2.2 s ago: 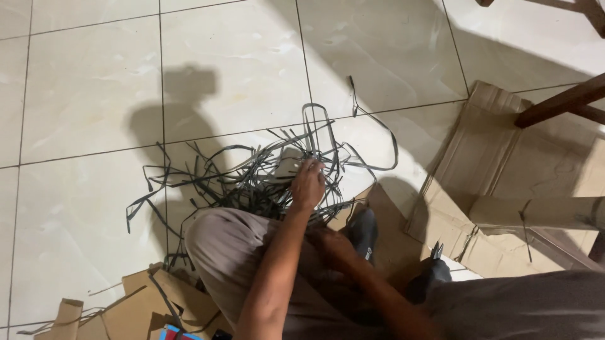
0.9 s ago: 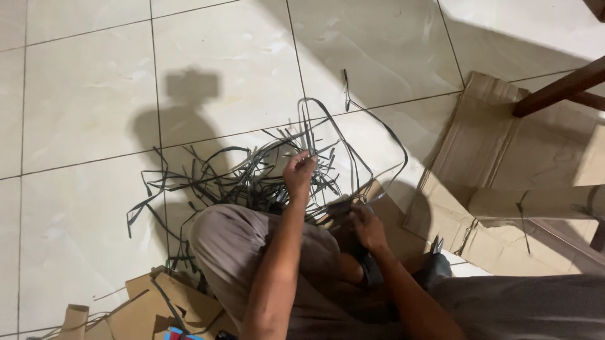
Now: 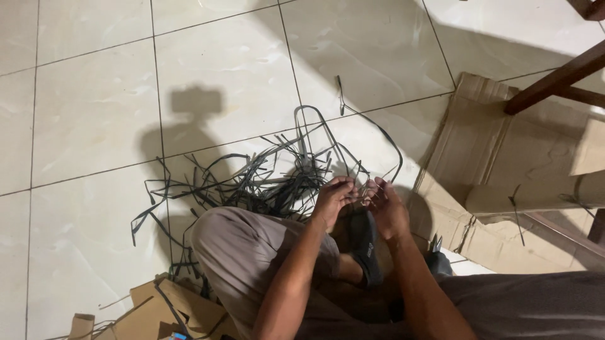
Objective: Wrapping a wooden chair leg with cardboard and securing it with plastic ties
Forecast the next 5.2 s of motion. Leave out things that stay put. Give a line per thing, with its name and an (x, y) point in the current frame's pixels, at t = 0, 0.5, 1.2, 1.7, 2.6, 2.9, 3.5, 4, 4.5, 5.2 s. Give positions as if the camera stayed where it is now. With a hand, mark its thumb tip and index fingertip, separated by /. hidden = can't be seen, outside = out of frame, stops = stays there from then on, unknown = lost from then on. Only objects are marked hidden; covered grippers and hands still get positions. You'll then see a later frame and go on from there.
short black plastic tie: (361, 192) (414, 194) (467, 224) (477, 226) (478, 220) (474, 218) (463, 217) (466, 216) (457, 213) (460, 216)
left hand: (352, 184)/(352, 181) (342, 179)/(345, 178) (348, 178)/(350, 178) (440, 216)/(442, 204) (493, 194)/(496, 197) (497, 194)/(501, 199) (482, 197)/(474, 204) (478, 187)/(473, 191) (441, 198)/(440, 196) (460, 220)/(461, 218)
right hand: (391, 181)/(377, 179) (411, 188)/(401, 185) (465, 215)/(463, 209) (476, 237)/(478, 237) (481, 223)/(493, 213) (461, 217)/(481, 213) (457, 211)/(472, 207) (463, 218)/(488, 206) (468, 229)/(466, 223) (442, 235)/(445, 232)

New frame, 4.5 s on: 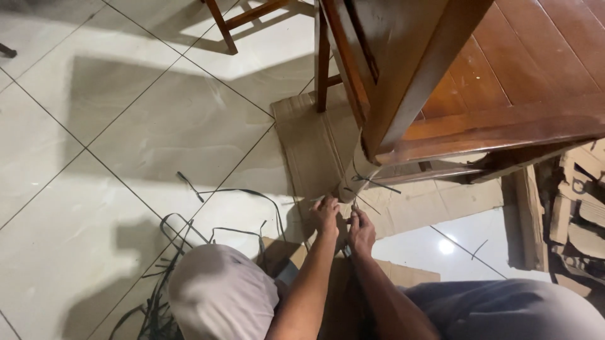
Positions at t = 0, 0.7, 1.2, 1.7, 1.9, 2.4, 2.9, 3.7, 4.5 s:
short black plastic tie: (344, 204) (345, 206) (347, 208) (349, 208) (348, 209) (351, 210) (351, 205) (351, 203) (355, 198)
left hand: (327, 199)/(327, 197) (347, 209)/(347, 207) (347, 213)/(349, 212) (347, 211)/(349, 209) (344, 210)/(347, 208) (349, 211)/(350, 210) (345, 199)/(351, 202) (344, 207)/(345, 205) (334, 195)/(334, 196)
right hand: (355, 214)/(353, 209) (343, 231)/(343, 227) (351, 206)/(353, 204) (354, 211)/(354, 210) (355, 215)/(353, 210) (355, 215)/(353, 210) (353, 207)/(352, 210) (359, 211)/(357, 207) (373, 201)/(374, 205)

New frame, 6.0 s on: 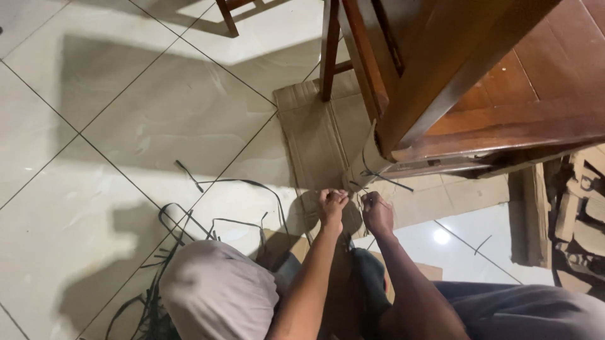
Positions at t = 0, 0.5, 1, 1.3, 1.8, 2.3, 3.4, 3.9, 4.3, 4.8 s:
left hand: (340, 191)/(338, 191) (356, 201)/(356, 201) (350, 210)/(353, 205) (349, 210)/(352, 204) (346, 203)/(348, 201) (349, 190)/(349, 190) (352, 189)/(351, 193) stops
right hand: (366, 201)/(363, 200) (356, 209)/(355, 208) (355, 203)/(355, 199) (359, 200)/(357, 198) (360, 203)/(355, 197) (357, 198)/(357, 197) stops

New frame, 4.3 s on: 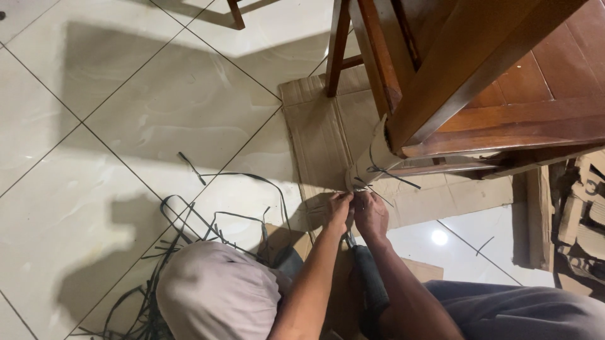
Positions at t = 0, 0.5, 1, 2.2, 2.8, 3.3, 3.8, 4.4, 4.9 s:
left hand: (351, 192)/(350, 194) (351, 190)/(352, 193) (351, 192)/(351, 194) (349, 195)/(349, 192) (337, 183)/(338, 184) (342, 186)/(339, 182) (339, 179)/(342, 180) stops

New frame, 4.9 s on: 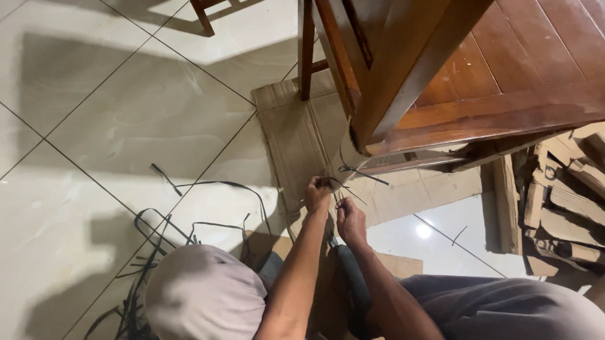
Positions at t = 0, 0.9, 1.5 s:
small metal snips: (334, 243) (328, 230) (330, 246)
left hand: (324, 180)/(326, 181) (329, 189)/(327, 182) (335, 210)/(341, 205)
right hand: (340, 211)/(337, 208) (325, 232)/(325, 231) (323, 269)/(327, 266)

